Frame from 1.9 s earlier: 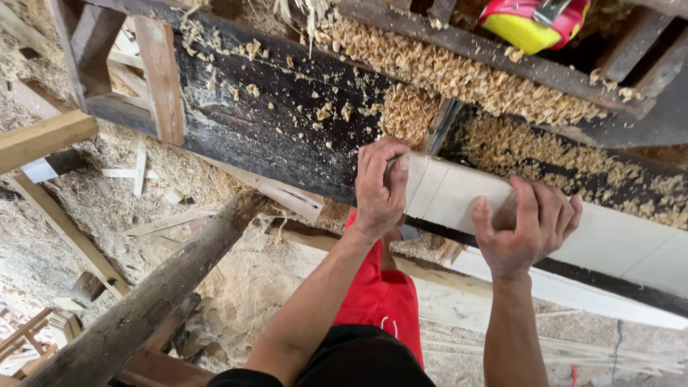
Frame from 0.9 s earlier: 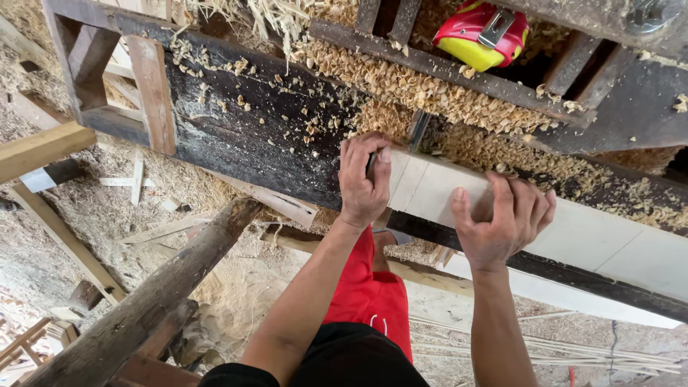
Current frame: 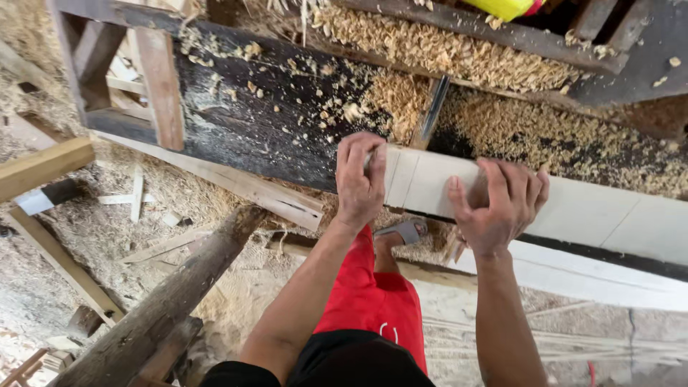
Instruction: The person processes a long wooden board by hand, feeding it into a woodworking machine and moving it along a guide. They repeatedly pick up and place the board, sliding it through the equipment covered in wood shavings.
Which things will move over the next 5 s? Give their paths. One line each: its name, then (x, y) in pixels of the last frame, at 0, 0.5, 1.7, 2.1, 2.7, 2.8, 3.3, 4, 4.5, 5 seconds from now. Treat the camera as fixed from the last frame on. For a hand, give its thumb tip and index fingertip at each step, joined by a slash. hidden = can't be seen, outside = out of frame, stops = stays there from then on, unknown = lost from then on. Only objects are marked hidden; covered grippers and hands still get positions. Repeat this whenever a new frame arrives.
long pale wooden board with pencil marks: (575, 213) (579, 209) (593, 196) (593, 187) (623, 201) (645, 214) (517, 220) (480, 183) (486, 172) (492, 168)
left hand: (382, 150)/(381, 141) (383, 143)/(383, 135) (385, 131)/(384, 124) (388, 124)/(386, 116) (375, 146)/(374, 138) (361, 164)/(363, 160) (308, 190)/(283, 145) (353, 196)/(336, 113) (357, 188)/(340, 112) (357, 184)/(341, 104)
right hand: (455, 177)/(481, 167) (457, 171)/(483, 161) (460, 160)/(485, 151) (461, 154)/(489, 144) (449, 166)/(473, 154) (433, 186)/(456, 171) (464, 238)/(513, 193) (443, 210)/(490, 161) (444, 205)/(492, 157) (445, 200)/(494, 154)

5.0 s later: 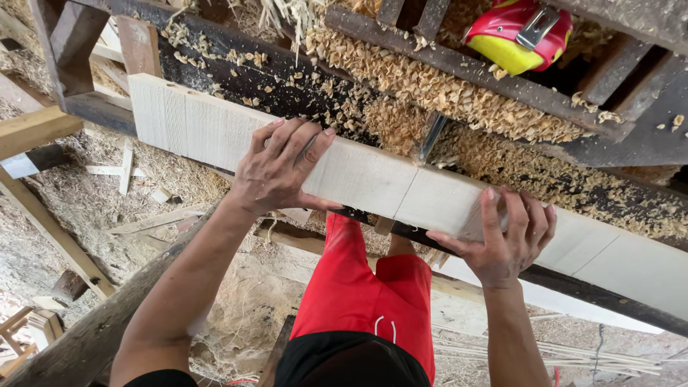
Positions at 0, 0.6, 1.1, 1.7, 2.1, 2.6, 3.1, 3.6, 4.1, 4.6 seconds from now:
long pale wooden board with pencil marks: (478, 210) (474, 207) (368, 217) (279, 174) (283, 167) (285, 160) (282, 156) (286, 153) (250, 185) (166, 164)
left hand: (340, 213)/(327, 131) (339, 225)/(324, 144) (226, 211)/(197, 136) (319, 225)/(329, 164) (326, 223)/(336, 164) (325, 219)/(336, 159) (330, 205)/(336, 147) (324, 207)/(327, 136) (262, 214)/(259, 159) (325, 240)/(337, 182)
right hand: (430, 232)/(483, 190) (429, 244)/(485, 198) (449, 284)/(514, 245) (429, 259)/(470, 220) (429, 258)/(476, 221) (433, 251)/(480, 215) (457, 242)/(500, 208) (456, 226)/(497, 181) (534, 226)/(547, 215) (451, 228)/(461, 222)

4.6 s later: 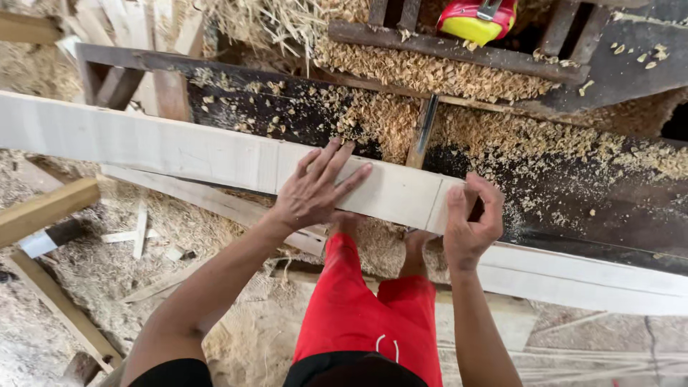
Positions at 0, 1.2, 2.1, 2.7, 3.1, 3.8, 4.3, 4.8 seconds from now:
long pale wooden board with pencil marks: (220, 156) (244, 140) (256, 132) (235, 152) (316, 216) (536, 374) (552, 356) (569, 342)
left hand: (350, 228)/(356, 167) (357, 205)/(364, 151) (358, 198)/(368, 143) (350, 225)/(368, 171) (292, 226)/(324, 198) outside/(563, 366) (543, 348)/(536, 335) (417, 281)/(413, 273)
right hand: (459, 190)/(467, 184) (460, 168)/(460, 166) (465, 156)/(466, 154) (456, 199)/(463, 192) (486, 341)/(479, 333) (467, 374)/(451, 351) (516, 363)/(488, 355) (534, 342)/(529, 332)

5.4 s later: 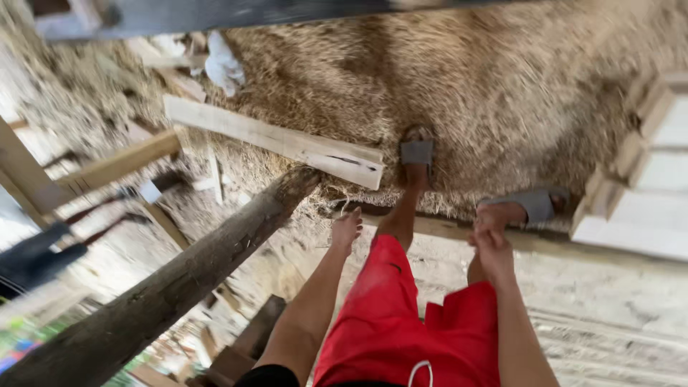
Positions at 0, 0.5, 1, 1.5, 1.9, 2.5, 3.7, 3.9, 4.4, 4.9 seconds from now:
long pale wooden board with a dark crack: (274, 138) (281, 141) (285, 167) (370, 221) (240, 197) hidden (272, 122) (242, 44) (151, 6) (140, 23)
left hand: (360, 200)/(361, 206) (349, 146)/(339, 173) (412, 243)/(413, 247) (380, 247)/(396, 241) outside unknown
right hand: (481, 228)/(478, 227) (437, 219)/(438, 216) (422, 263)/(427, 241) outside outside unknown

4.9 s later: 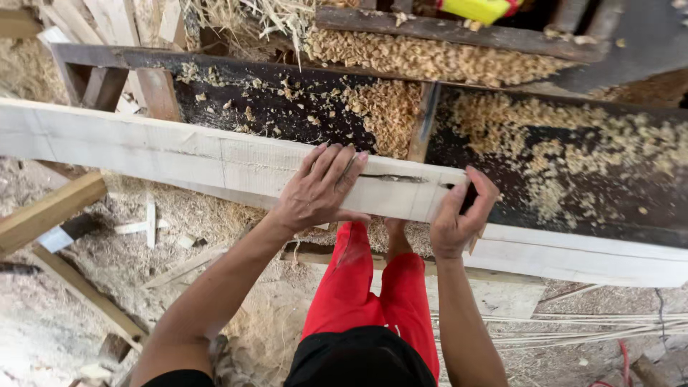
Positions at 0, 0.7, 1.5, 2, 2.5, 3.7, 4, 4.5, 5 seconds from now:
long pale wooden board with a dark crack: (220, 159) (256, 139) (255, 137) (243, 142) (243, 139) (248, 155) (251, 148) (246, 148) (235, 181)
left hand: (373, 220)/(362, 147) (363, 203)/(356, 140) (362, 196)/(356, 133) (360, 200)/(353, 131) (364, 189)/(354, 116) (371, 212)/(367, 148) (371, 209)/(366, 144) (374, 206)/(366, 138) (383, 249)/(379, 182)
right hand: (460, 186)/(469, 171) (462, 174)/(471, 161) (460, 172)/(469, 159) (461, 170)/(467, 159) (469, 156)/(474, 141) (472, 184)/(477, 174) (471, 181)/(476, 170) (478, 172)/(481, 162) (471, 217)/(478, 204)

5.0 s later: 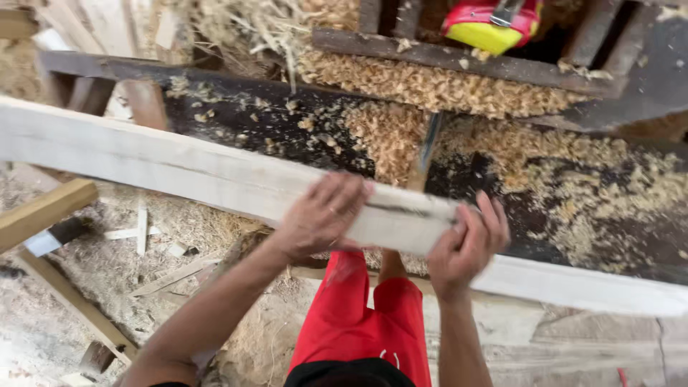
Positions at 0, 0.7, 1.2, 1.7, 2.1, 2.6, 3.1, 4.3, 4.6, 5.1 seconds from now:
long pale wooden board with a dark crack: (220, 177) (286, 194) (305, 194) (316, 180) (314, 172) (311, 168) (386, 212) (482, 204) (482, 205) (502, 166)
left hand: (371, 250)/(368, 182) (344, 246)/(338, 177) (357, 234)/(352, 164) (360, 222)/(358, 155) (361, 221)/(362, 149) (366, 209)/(363, 133) (290, 237)/(275, 155) (352, 223)/(346, 143) (352, 224)/(347, 143) (363, 204)/(352, 117)
right hand: (460, 219)/(467, 206) (430, 266)/(472, 220) (454, 249)/(495, 207) (456, 245)/(495, 200) (457, 241)/(497, 195) (465, 226)/(505, 176) (514, 268)/(558, 219) (448, 235)/(486, 191) (450, 233)/(487, 188) (462, 216)/(506, 164)

